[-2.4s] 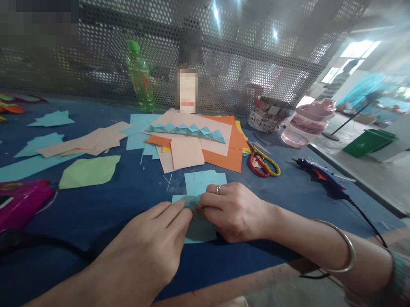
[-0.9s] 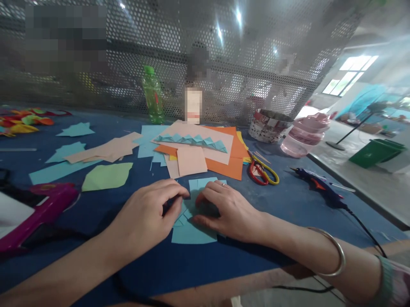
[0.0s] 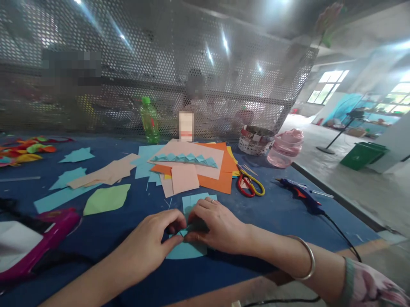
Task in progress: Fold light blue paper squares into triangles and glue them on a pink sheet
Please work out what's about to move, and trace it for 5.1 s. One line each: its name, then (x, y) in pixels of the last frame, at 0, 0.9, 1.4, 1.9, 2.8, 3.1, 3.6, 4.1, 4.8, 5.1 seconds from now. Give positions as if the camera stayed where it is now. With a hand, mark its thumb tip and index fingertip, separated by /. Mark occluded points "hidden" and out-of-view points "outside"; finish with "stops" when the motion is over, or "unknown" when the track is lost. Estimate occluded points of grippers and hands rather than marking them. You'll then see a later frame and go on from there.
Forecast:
long strip of light blue paper triangles: (184, 159) (191, 158) (186, 155) (168, 176) (154, 195) (151, 195) (145, 197) (146, 196) (139, 195) (138, 193)
dark blue hot glue gun: (303, 193) (303, 193) (303, 193) (303, 193) (303, 193) (303, 193) (303, 193) (303, 193) (295, 184) (298, 187)
left hand: (181, 232)/(182, 233) (204, 158)/(202, 152) (192, 160)/(191, 152) (175, 181)/(174, 172) (184, 205)/(188, 183) (182, 201)/(187, 199) (180, 197)/(185, 196) (187, 198)/(186, 198) (185, 193)/(184, 199) (183, 193)/(185, 198)
right hand: (186, 240)/(191, 224) (190, 224)/(191, 224) (188, 224)/(190, 226) (190, 217)/(198, 218) (204, 200)/(200, 189) (202, 201)/(198, 197) (200, 201)/(194, 197) (199, 202)/(192, 200) (295, 180)/(294, 188) (300, 193)/(308, 200)

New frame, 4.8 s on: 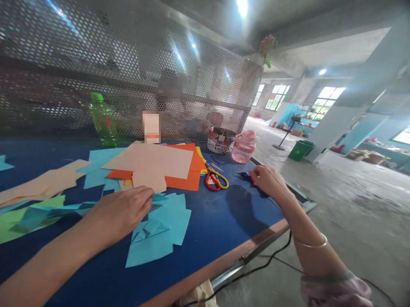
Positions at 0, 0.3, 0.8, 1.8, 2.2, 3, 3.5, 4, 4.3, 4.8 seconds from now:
long strip of light blue paper triangles: (90, 208) (88, 207) (83, 208) (77, 208) (79, 208) (80, 210) (76, 209) (75, 209) stops
dark blue hot glue gun: (251, 177) (255, 179) (257, 164) (186, 193) (185, 195) (184, 196) (187, 194) (189, 191) (189, 191) (240, 171)
left hand: (150, 198)/(149, 205) (148, 198)/(150, 204) (147, 198)/(147, 204) (139, 198)/(139, 205) (141, 199)/(141, 207) (141, 199)/(141, 207) (139, 198)/(140, 205) (138, 197)/(139, 204) stops
right hand: (250, 173)/(250, 180) (256, 184)/(261, 189) (249, 171)/(251, 176) (183, 201)/(188, 202) (183, 200)/(192, 203) (184, 202)/(192, 203) (187, 201)/(189, 198) (188, 199)/(194, 199) (189, 198)/(195, 198) (239, 181)/(242, 184)

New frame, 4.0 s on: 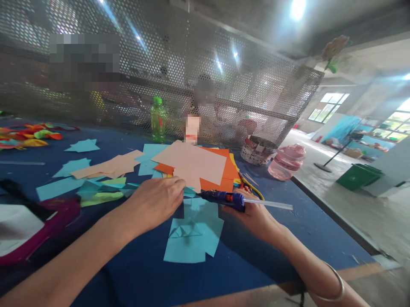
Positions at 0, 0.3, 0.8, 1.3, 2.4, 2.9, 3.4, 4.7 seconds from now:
small folded light blue paper triangle: (186, 232) (186, 232) (186, 232) (186, 232) (199, 204) (201, 198) (200, 199) (198, 202)
dark blue hot glue gun: (229, 199) (231, 199) (291, 189) (307, 210) (306, 213) stops
left hand: (180, 192)/(179, 197) (179, 191)/(178, 197) (180, 190)/(178, 196) (180, 190)/(179, 195) (180, 192)/(179, 198) (182, 195)/(179, 201) (184, 195)/(183, 199) (184, 201)/(180, 201)
right hand: (223, 205)/(228, 207) (225, 205)/(229, 206) (283, 200)/(284, 203) (304, 209)/(309, 215) (203, 207)/(206, 208) (209, 195)/(211, 198) (207, 198)/(209, 198) (205, 200)/(203, 203)

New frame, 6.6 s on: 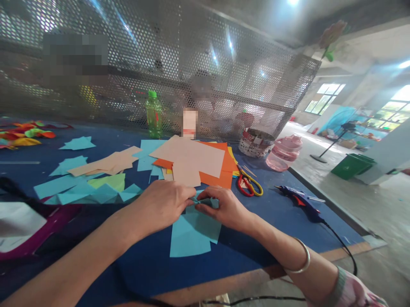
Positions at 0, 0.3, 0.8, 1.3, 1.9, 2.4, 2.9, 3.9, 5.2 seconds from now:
small folded light blue paper triangle: (202, 202) (202, 200) (202, 201) (207, 205) (207, 201) (205, 164) (205, 159) (213, 162) (213, 162)
long strip of light blue paper triangles: (133, 194) (138, 190) (140, 190) (140, 195) (146, 179) (165, 160) (175, 158) (179, 157) (179, 157)
light blue paper square: (190, 236) (190, 236) (190, 236) (190, 236) (190, 236) (190, 236) (190, 236) (190, 191) (189, 190)
left hand: (188, 200)/(184, 205) (189, 200)/(185, 207) (188, 202)/(188, 207) (189, 204)/(189, 210) (187, 198)/(194, 202) (198, 189)/(208, 176) (187, 190)/(191, 195) (191, 191)/(185, 188) (187, 176)/(190, 193)
right hand: (196, 207)/(197, 203) (197, 206)/(197, 205) (198, 206)/(198, 207) (200, 206)/(200, 211) (199, 203)/(199, 204) (207, 169)/(207, 170) (208, 157)/(209, 152) (201, 179)/(199, 178) (194, 190)/(207, 194)

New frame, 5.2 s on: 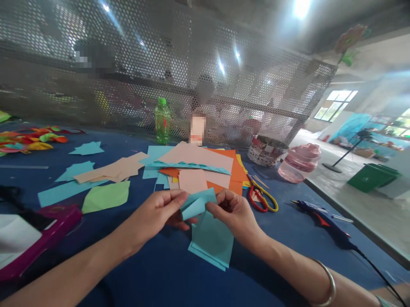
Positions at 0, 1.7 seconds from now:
left hand: (197, 190)/(198, 206) (204, 205)/(203, 216)
right hand: (203, 205)/(217, 208) (203, 203)/(207, 211)

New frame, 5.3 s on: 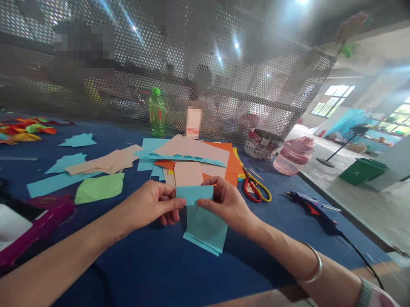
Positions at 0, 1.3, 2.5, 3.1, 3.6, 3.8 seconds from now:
light blue paper square: (194, 194) (187, 203) (187, 206) (185, 206) (190, 205) (191, 208)
right hand: (194, 203)/(203, 187) (205, 200)/(198, 188) (203, 202)/(195, 189) (199, 211)/(192, 219) (204, 216)/(196, 218) (199, 225)/(198, 223)

